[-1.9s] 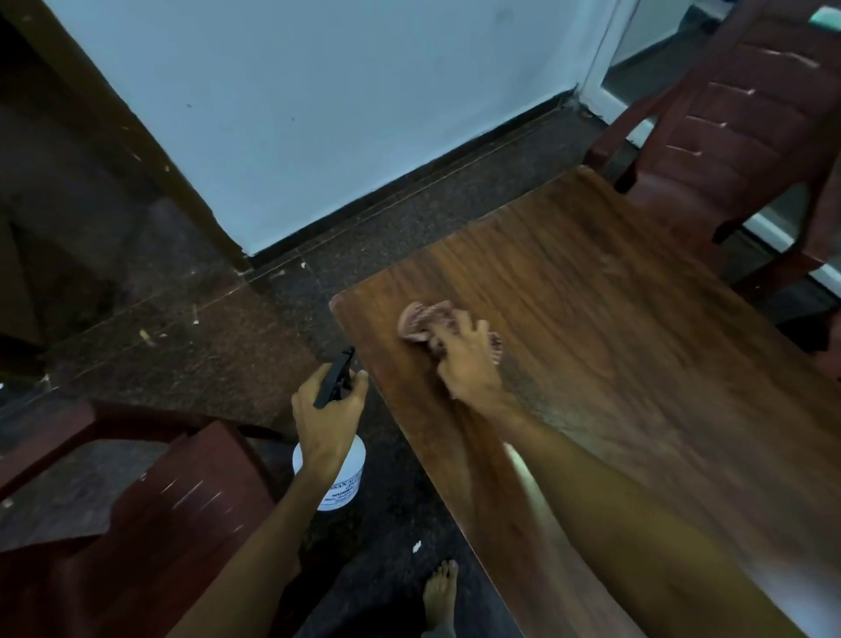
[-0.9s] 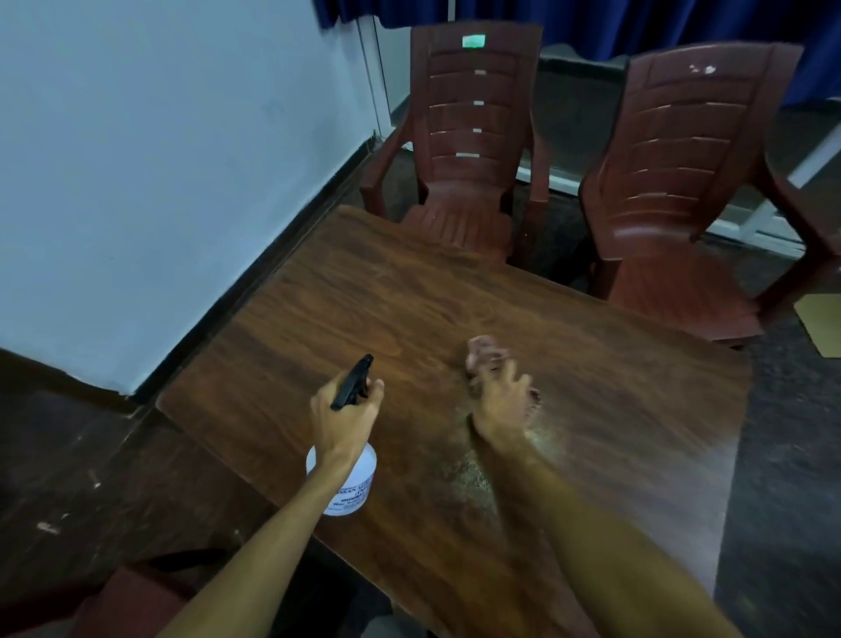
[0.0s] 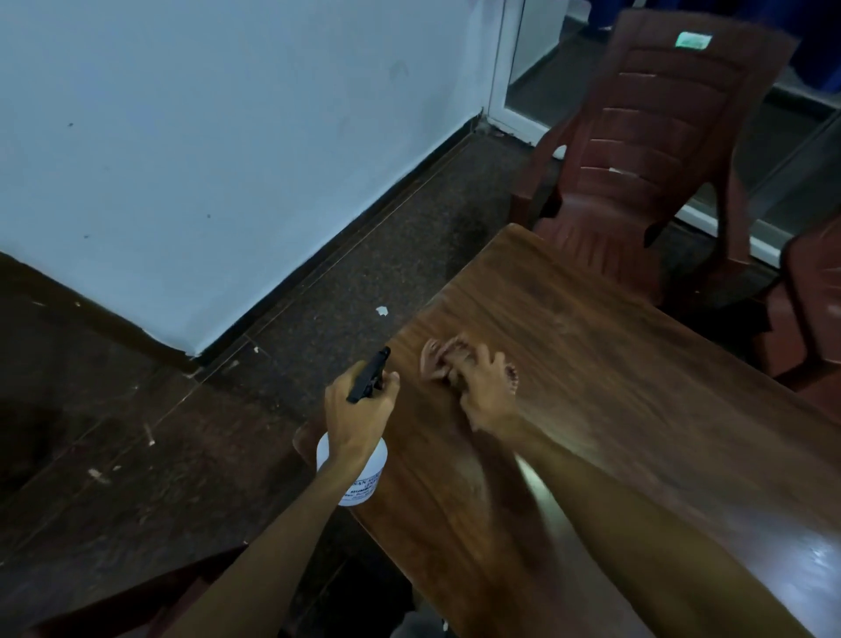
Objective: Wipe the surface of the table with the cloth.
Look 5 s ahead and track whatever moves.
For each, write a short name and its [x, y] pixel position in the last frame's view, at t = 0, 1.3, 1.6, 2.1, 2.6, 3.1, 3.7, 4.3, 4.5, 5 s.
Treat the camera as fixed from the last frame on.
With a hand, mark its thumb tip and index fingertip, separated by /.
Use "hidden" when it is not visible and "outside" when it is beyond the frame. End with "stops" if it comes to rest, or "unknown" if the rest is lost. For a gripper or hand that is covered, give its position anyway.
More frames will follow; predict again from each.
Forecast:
white spray bottle with black nozzle: [364, 471] [455, 329] [459, 310] [473, 335] [620, 418] [777, 541] outside outside outside outside
red and white checkered cloth: [457, 359] [526, 266] [522, 234] [641, 302] [751, 398] outside outside outside outside outside
left hand: [395, 373]/[390, 383] [498, 264]/[494, 271] [502, 244]/[499, 250] [522, 267]/[517, 277] [696, 349]/[686, 360] outside outside [814, 612]/[794, 618] [808, 635]/outside outside
right hand: [471, 390]/[446, 356] [530, 287]/[521, 260] [516, 250]/[514, 229] [625, 321]/[633, 302] [724, 426]/[728, 394] outside outside/[813, 579] outside outside outside

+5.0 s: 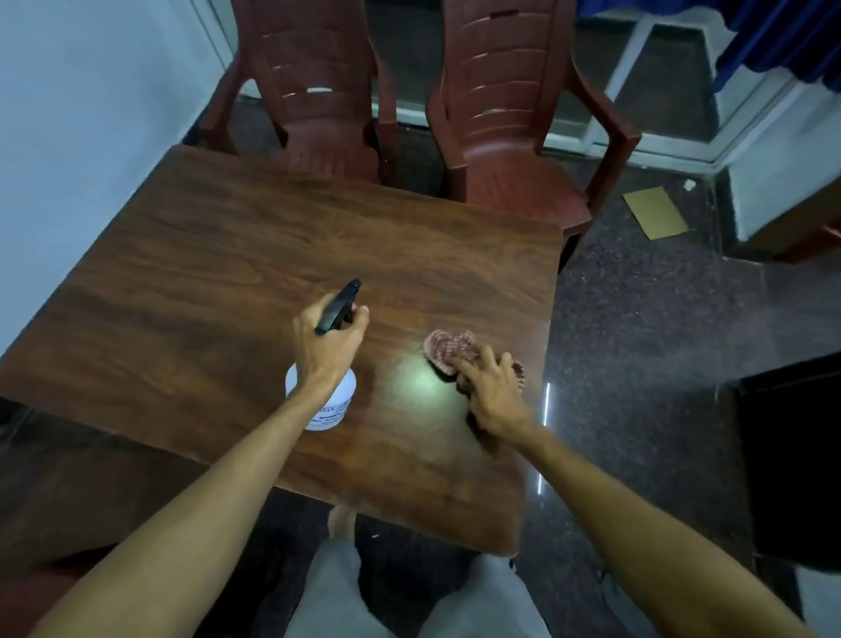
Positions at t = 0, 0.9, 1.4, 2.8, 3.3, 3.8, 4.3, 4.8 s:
white spray bottle with black nozzle: [332, 397] [328, 615] outside outside [653, 624] [690, 582] [697, 564] [592, 514]
red and white checkered cloth: [460, 355] [378, 468] [405, 523] [423, 535] [495, 469] [538, 275] [520, 539] [491, 440]
left hand: [361, 309]/[358, 319] [293, 496]/[298, 513] [318, 552]/[329, 578] [377, 586]/[398, 603] [546, 579]/[571, 588] [593, 532]/[614, 541] [605, 561]/[624, 562] [535, 510]/[546, 508]
right hand: [482, 393]/[456, 364] [398, 488]/[369, 475] [437, 531]/[396, 534] [466, 525]/[423, 548] [538, 466]/[501, 480] [569, 292]/[540, 280] [558, 525]/[528, 545] [499, 435]/[487, 444]

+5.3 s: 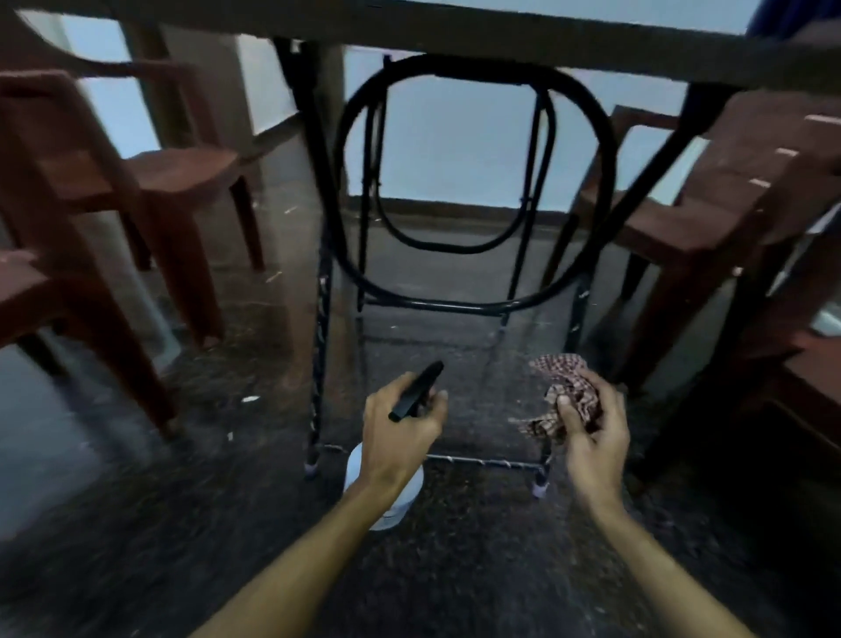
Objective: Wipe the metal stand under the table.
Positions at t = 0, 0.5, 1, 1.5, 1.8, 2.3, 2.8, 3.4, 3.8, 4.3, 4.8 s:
white spray bottle with black nozzle: [398, 492] [495, 429] [478, 427] [478, 431] [480, 446] [478, 494] [471, 552] [442, 536] [438, 537] [409, 560] [375, 584]
red and white checkered cloth: [562, 392] [650, 331] [578, 328] [580, 331] [571, 367] [569, 368] [625, 424] [542, 465] [542, 462] [522, 457] [523, 445]
left hand: [441, 392]/[435, 407] [549, 342]/[537, 358] [520, 345]/[511, 356] [520, 356]/[513, 367] [519, 375]/[513, 386] [515, 423]/[505, 436] [519, 485]/[509, 495] [486, 466]/[477, 474] [480, 466]/[472, 475] [444, 481]/[441, 489] [406, 490]/[403, 508]
right hand: [561, 399]/[575, 372] [645, 327]/[662, 302] [567, 342]/[572, 312] [579, 342]/[572, 319] [574, 380]/[563, 355] [566, 385]/[561, 364] [619, 440]/[622, 417] [534, 470]/[534, 457] [542, 479]/[538, 456] [515, 482]/[513, 454] [515, 459]/[525, 435]

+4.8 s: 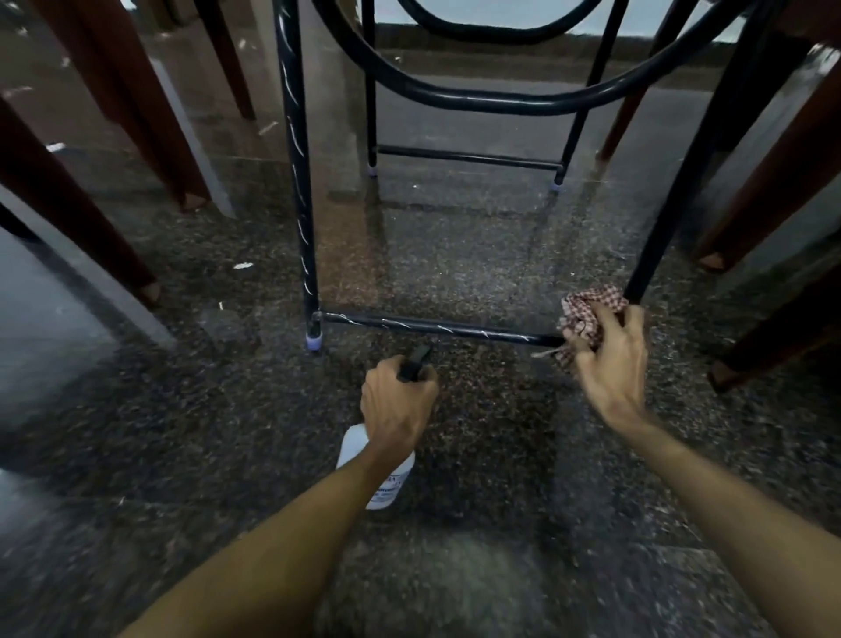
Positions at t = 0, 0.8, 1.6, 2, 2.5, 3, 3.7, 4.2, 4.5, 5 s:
white spray bottle with black nozzle: [385, 474] [293, 448] [266, 469] [264, 459] [235, 458] [257, 436] [221, 235] [195, 256] [202, 287] [216, 349]
red and white checkered cloth: [587, 317] [380, 321] [389, 318] [367, 298] [293, 317] [369, 315] [370, 72] [283, 26] [279, 37] [283, 154]
left hand: [425, 368]/[421, 389] [320, 342]/[315, 360] [289, 359]/[285, 379] [284, 349]/[274, 371] [247, 357]/[233, 376] [266, 331]/[261, 348] [239, 53]/[219, 87] [197, 85]/[193, 115] [205, 137]/[199, 158] [233, 210]/[221, 236]
right hand: [574, 335]/[591, 305] [395, 349]/[381, 316] [397, 344]/[393, 310] [364, 306]/[368, 281] [298, 330]/[283, 315] [373, 314]/[370, 288] [372, 59]/outside [315, 98]/[262, 9] [323, 119]/[256, 38] [308, 201]/[270, 159]

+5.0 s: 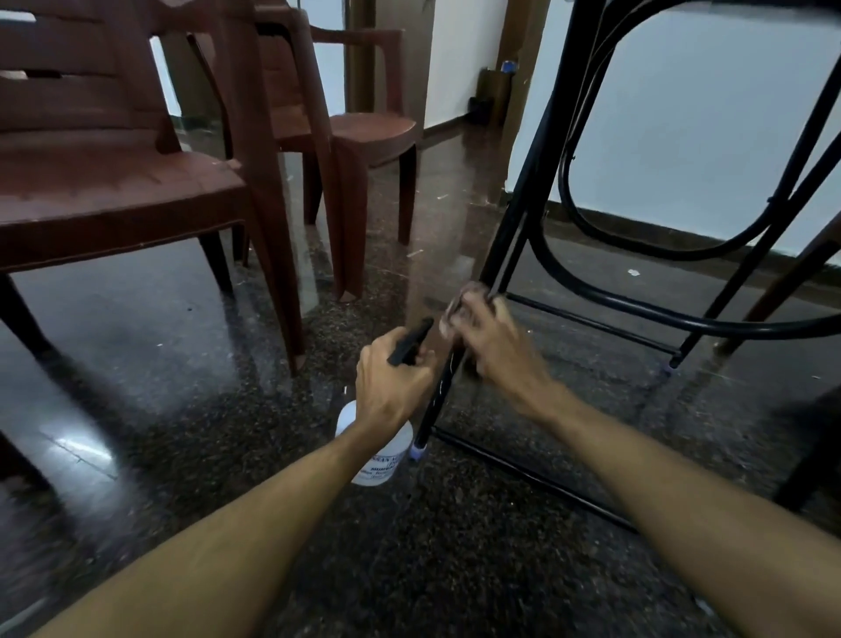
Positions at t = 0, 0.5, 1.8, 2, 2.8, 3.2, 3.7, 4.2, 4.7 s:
white spray bottle with black nozzle: [384, 451] [373, 505] [335, 532] [353, 540] [417, 552] [508, 590] [606, 634] outside [581, 627]
red and white checkered cloth: [467, 309] [535, 310] [453, 421] [441, 434] [546, 485] [664, 538] [734, 564] [805, 607] [711, 604]
left hand: [431, 348]/[418, 365] [419, 410]/[405, 426] [374, 440]/[370, 451] [392, 448]/[389, 458] [467, 465]/[462, 476] [570, 510]/[561, 522] [679, 565]/[665, 569] [703, 598]/[684, 600] [658, 570]/[647, 574]
right hand: [472, 346]/[457, 310] [534, 330]/[527, 298] [478, 458]/[458, 428] [454, 462]/[435, 445] [577, 549]/[548, 510] [685, 598]/[648, 559] [740, 616]/[723, 558] [802, 630]/[809, 594] [716, 620]/[708, 581]

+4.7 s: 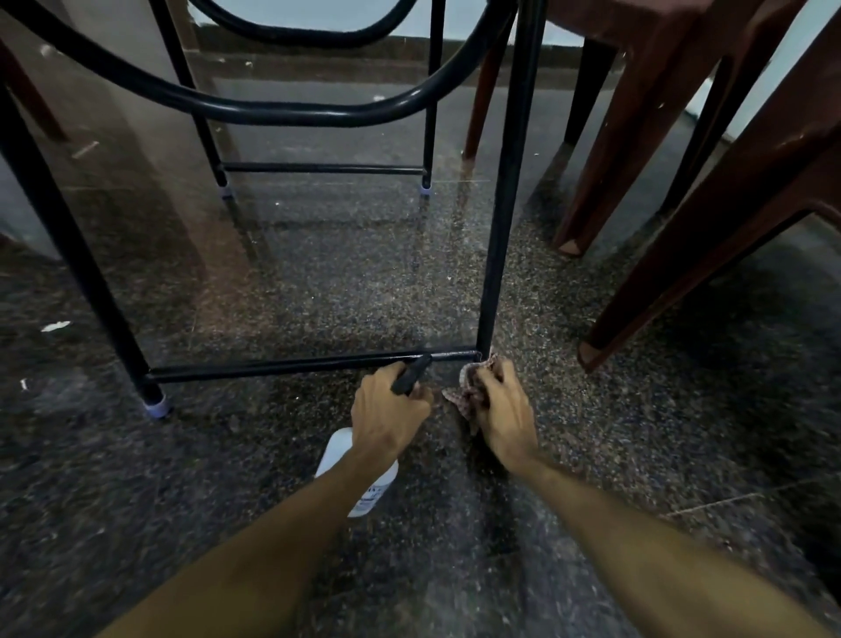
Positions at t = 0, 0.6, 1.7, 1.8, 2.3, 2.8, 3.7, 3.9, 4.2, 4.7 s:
white spray bottle with black nozzle: [367, 479] [385, 443] [369, 276] [369, 286] [222, 369] outside hidden hidden hidden hidden
red and white checkered cloth: [476, 384] [490, 338] [547, 14] [534, 21] [497, 206] outside hidden hidden hidden hidden
left hand: [420, 388]/[411, 397] [441, 348]/[431, 357] [446, 113]/[445, 105] [442, 125]/[438, 130] [271, 188]/[260, 201] outside unknown
right hand: [481, 395]/[470, 368] [496, 333]/[493, 327] outside [536, 38]/outside [495, 253]/[485, 218] outside unknown

